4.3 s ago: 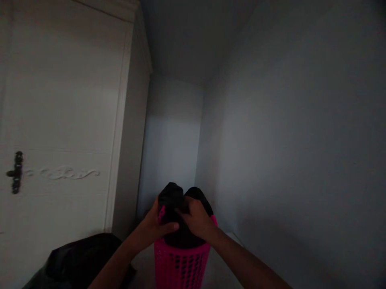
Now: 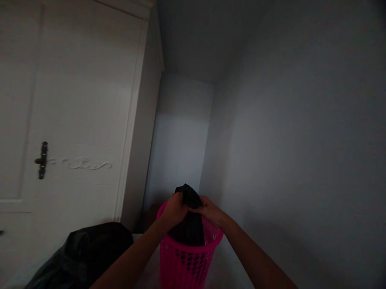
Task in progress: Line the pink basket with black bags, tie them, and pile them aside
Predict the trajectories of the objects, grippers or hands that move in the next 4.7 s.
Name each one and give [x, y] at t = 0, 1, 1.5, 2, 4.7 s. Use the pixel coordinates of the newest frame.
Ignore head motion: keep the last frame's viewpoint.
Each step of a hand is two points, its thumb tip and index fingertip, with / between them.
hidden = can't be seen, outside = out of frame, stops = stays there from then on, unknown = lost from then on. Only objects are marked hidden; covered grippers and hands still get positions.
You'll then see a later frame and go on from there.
black bag with twisted ends: [188, 221] [184, 220] [183, 218] [181, 217] [237, 272]
loose black plastic bag: [84, 255] [84, 255] [84, 255] [84, 255] [151, 193]
left hand: [191, 202]/[194, 200] [189, 190]/[188, 197] [189, 189]/[189, 194] unknown
right hand: [186, 211]/[185, 205] [196, 209]/[192, 197] [191, 214]/[192, 209] [210, 217]/[214, 228] [217, 206]/[218, 189]

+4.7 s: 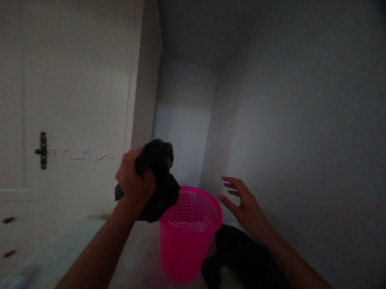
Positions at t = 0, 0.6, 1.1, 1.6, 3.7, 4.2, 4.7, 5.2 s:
loose black plastic bag: [154, 181] [189, 194] [194, 214] [188, 222] [181, 216] stops
left hand: [143, 161]/[145, 148] [179, 169]/[182, 169] [189, 265]/[193, 252] [163, 234]/[165, 234] unknown

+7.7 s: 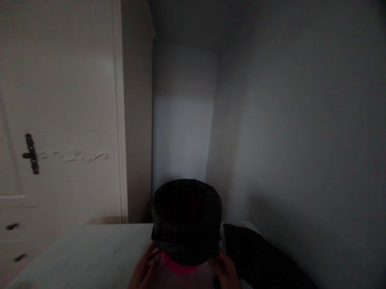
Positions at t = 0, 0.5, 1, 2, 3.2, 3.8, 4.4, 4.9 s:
loose black plastic bag: [186, 222] [186, 222] [186, 222] [186, 222] [184, 221] [184, 218] [186, 213] [189, 211]
left hand: [156, 255]/[161, 241] [157, 256]/[161, 241] [157, 257]/[159, 242] [156, 257]/[158, 243] [161, 257]/[157, 238] [163, 241]/[150, 218] [158, 227]/[156, 210] [167, 213]/[164, 211]

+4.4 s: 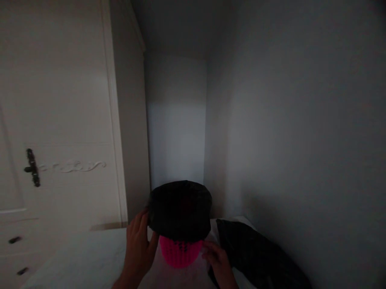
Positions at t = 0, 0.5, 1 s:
left hand: [155, 225]/[152, 211] [162, 212]/[159, 211] [168, 229]/[171, 218]
right hand: [205, 250]/[200, 243] [205, 249]/[201, 245] [207, 224]/[208, 230]

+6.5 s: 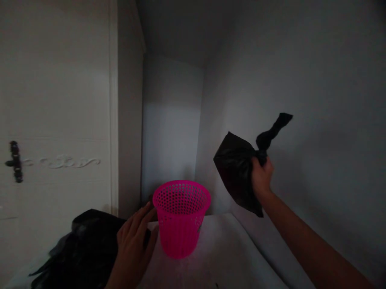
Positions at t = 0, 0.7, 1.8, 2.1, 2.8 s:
black bag with twisted ends: [241, 169] [182, 191] [192, 200] [192, 202] [191, 211]
left hand: [153, 229]/[156, 211] [174, 185]/[174, 174] [177, 187]/[180, 186] [172, 192]/[181, 188] [144, 221]/[149, 213]
right hand: [251, 158]/[251, 157] [180, 181]/[182, 178] [193, 200]/[192, 184] [202, 195]/[196, 190] [244, 205]/[240, 199]

